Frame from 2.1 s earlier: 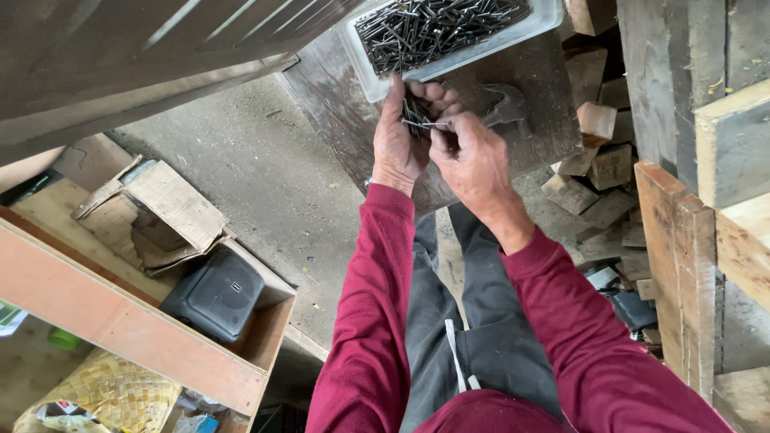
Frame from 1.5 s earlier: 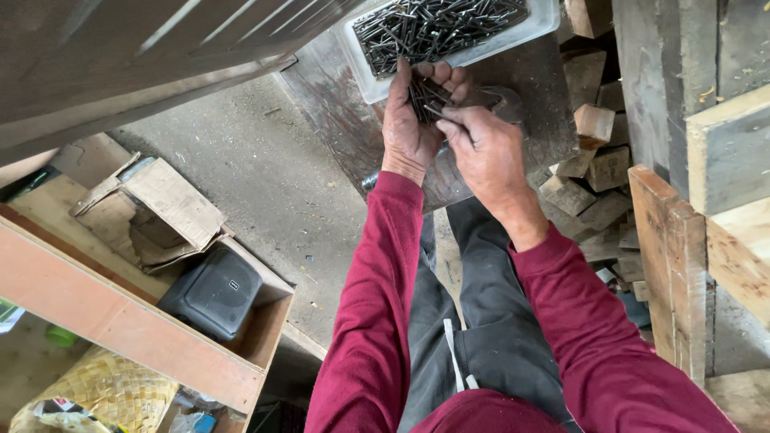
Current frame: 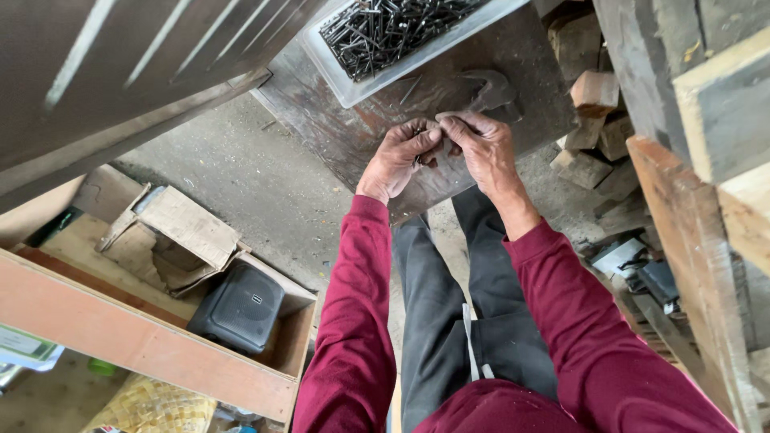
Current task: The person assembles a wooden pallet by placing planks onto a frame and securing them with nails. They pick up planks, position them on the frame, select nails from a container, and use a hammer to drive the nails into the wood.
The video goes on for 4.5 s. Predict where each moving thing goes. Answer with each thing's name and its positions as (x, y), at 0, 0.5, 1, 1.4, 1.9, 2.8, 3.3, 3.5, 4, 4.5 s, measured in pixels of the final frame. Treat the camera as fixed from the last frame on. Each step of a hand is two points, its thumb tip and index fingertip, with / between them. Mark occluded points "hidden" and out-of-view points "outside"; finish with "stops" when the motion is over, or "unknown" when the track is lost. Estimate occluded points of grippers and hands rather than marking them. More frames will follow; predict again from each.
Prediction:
claw hammer with black grip: (474, 106) (457, 79) (599, 213) (673, 407) outside (722, 422) outside outside outside outside
handful of dark nails: (423, 149) (394, 140) (516, 177) (750, 333) outside (761, 343) (757, 347) (756, 352) outside outside
left hand: (433, 128)/(436, 133) (396, 119)/(397, 121) (543, 151)/(539, 157) (761, 346)/(749, 338) outside (752, 349)/(759, 349) (749, 353)/(757, 356) (750, 356)/(759, 360) outside outside
right hand: (446, 117)/(439, 113) (414, 96)/(437, 99) (496, 181)/(505, 176) (564, 335)/(571, 327) (643, 385)/(653, 380) (655, 378)/(643, 367) (695, 395)/(680, 385) (707, 413)/(691, 400) (716, 428)/(699, 417) (686, 401)/(670, 397)

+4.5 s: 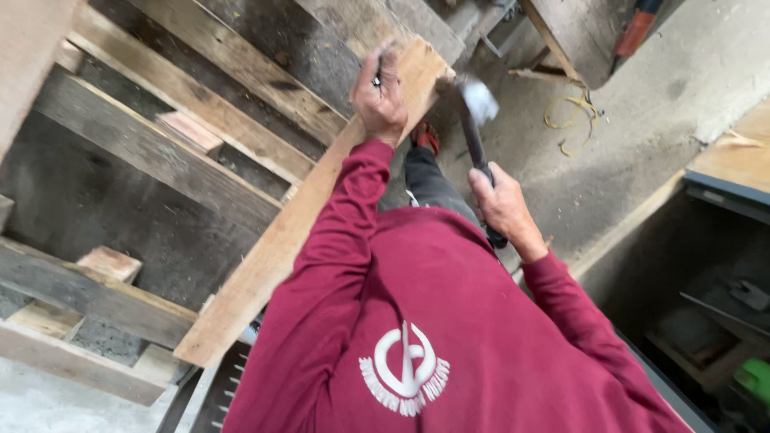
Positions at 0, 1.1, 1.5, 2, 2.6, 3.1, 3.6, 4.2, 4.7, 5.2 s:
claw hammer with black grip: (476, 150) (468, 118) (391, 167) (257, 313) (143, 299) (155, 309) (155, 309) (155, 309) (159, 275) (206, 307)
handful of dark nails: (378, 77) (356, 129) (313, 224) (229, 361) (205, 366) (228, 336) (227, 334) (225, 337) (206, 338) (208, 331)
light orange wooden plank: (307, 210) (307, 210) (307, 210) (307, 210) (307, 210) (292, 194) (277, 205) (286, 218) stops
left hand: (390, 55)/(390, 40) (336, 109)/(338, 102) (283, 217)/(286, 217) (209, 366)/(218, 357) (187, 372)/(195, 360) (219, 330)/(223, 328) (218, 326)/(220, 327) (217, 329)/(216, 330) (193, 332)/(192, 335) (196, 324)/(193, 329)
right hand: (485, 173)/(487, 182) (476, 142)/(485, 150) (413, 180)/(426, 180) (295, 306)/(309, 291) (184, 274)/(169, 262) (221, 302)/(208, 287) (219, 306)/(196, 291) (227, 291)/(204, 284) (189, 255)/(171, 239) (249, 292)/(257, 277)

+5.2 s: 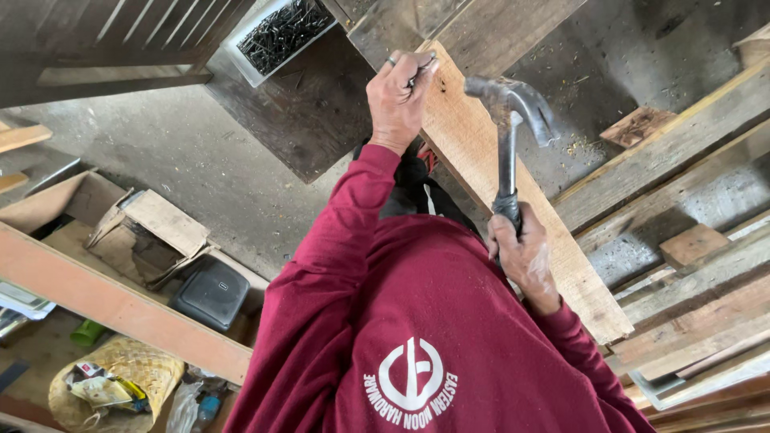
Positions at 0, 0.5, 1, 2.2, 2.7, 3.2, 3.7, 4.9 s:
claw hammer with black grip: (508, 168) (503, 137) (513, 164) (498, 181) (484, 183) (704, 264) (739, 263) (480, 200)
handful of dark nails: (415, 78) (418, 80) (374, 68) (406, 108) (395, 76) (388, 41) (380, 29) (401, 60)
left hand: (434, 66)/(428, 59) (433, 69)/(433, 57) (411, 59)/(412, 54) (421, 105)/(414, 101) (405, 72)/(402, 75) (396, 38)/(383, 41) (385, 27)/(378, 18) (409, 36)/(417, 31)
right hand: (498, 214)/(498, 212) (496, 196)/(502, 190) (498, 214)/(502, 215) (495, 223)/(503, 224) (479, 222)/(490, 219) (574, 245)/(569, 225) (636, 248)/(594, 203) (465, 241)/(472, 237)

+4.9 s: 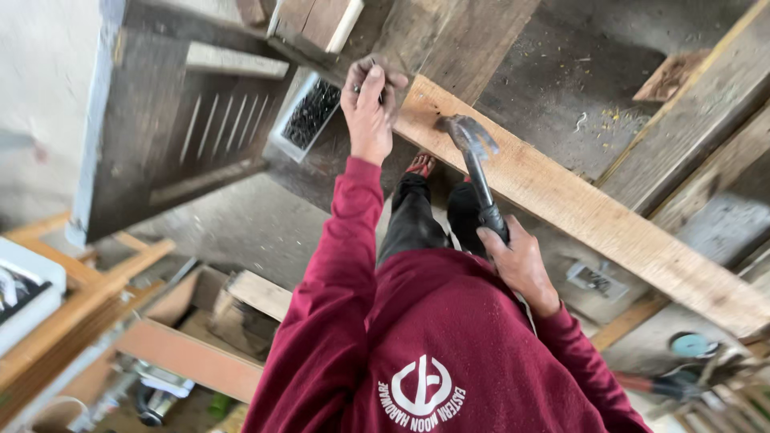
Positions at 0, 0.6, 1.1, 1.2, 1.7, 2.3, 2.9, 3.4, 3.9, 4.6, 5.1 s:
claw hammer with black grip: (480, 186) (608, 278) (660, 271) (661, 281) (628, 279) (673, 257) (655, 260) (584, 279) (584, 245) (566, 245) (625, 275)
handful of dark nails: (378, 91) (632, 204) (638, 146) hidden hidden hidden hidden hidden hidden (666, 171) (676, 156)
left hand: (378, 72)/(384, 68) (656, 193)/(654, 199) (657, 144)/(636, 146) (651, 135)/(633, 137) (643, 150)/(633, 146) (632, 154)/(633, 142) (657, 166)/(649, 161) (661, 165)/(662, 158) (655, 169)/(666, 155) (667, 173)/(672, 163) (699, 160)/(681, 159)
right hand: (484, 232)/(493, 230) (575, 300)/(577, 298) (629, 295)/(623, 295) (622, 305)/(620, 306) (601, 295)/(591, 301) (660, 259)/(646, 269) (645, 268)/(629, 270) (560, 306)/(569, 305) (569, 278)/(587, 269) (550, 280)/(567, 272) (596, 297)/(594, 298)

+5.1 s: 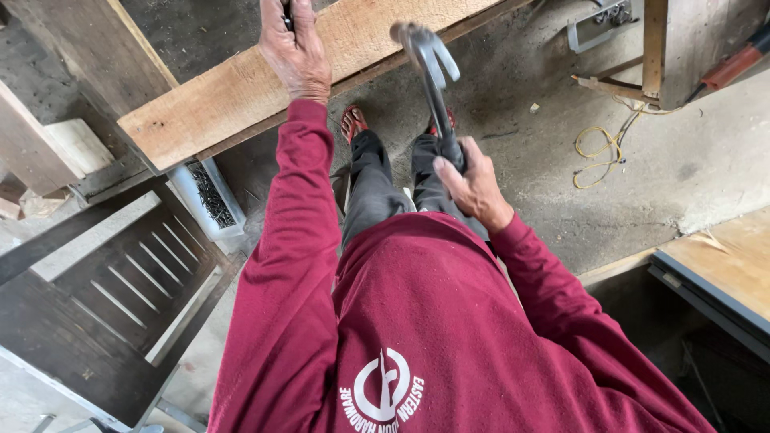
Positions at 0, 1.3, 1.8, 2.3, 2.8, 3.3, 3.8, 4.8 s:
claw hammer with black grip: (439, 114) (464, 154) outside outside outside outside (481, 51) (418, 56)
handful of dark nails: (288, 18) hidden hidden hidden hidden (336, 3) hidden hidden
left hand: outside/(302, 7) (353, 10)/(352, 18) outside (335, 1)/(322, 2) (340, 13)/(319, 6) outside outside/(359, 8) unknown
right hand: (438, 164)/(450, 160) (511, 168)/(510, 134) (634, 8)/(633, 24) (629, 9)/(631, 19) (621, 10)/(626, 17) (605, 39)/(613, 49) (477, 103)/(484, 109) (425, 101)/(437, 105)

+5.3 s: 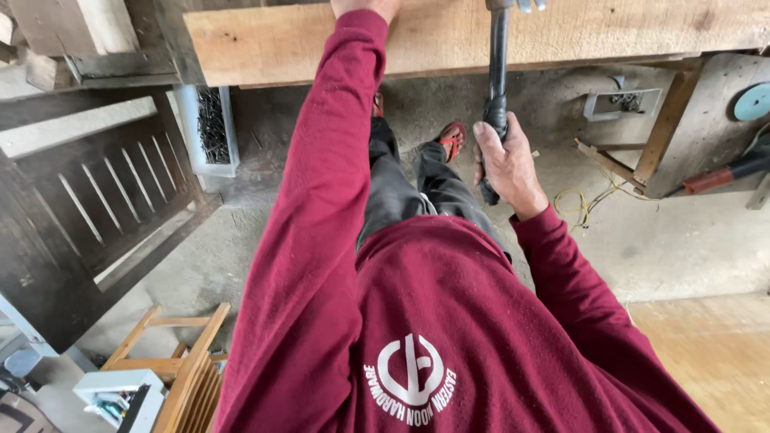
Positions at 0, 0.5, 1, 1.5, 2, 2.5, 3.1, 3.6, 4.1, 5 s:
claw hammer with black grip: (497, 84) (543, 107) (529, 109) (524, 100) (674, 95) outside (550, 62) outside outside outside
right hand: (481, 120)/(486, 127) (510, 155)/(516, 160) (488, 163)/(496, 165) (500, 153)/(500, 159) (585, 159)/(561, 144) (652, 173)/(620, 140) (497, 122)/(496, 127) outside outside outside

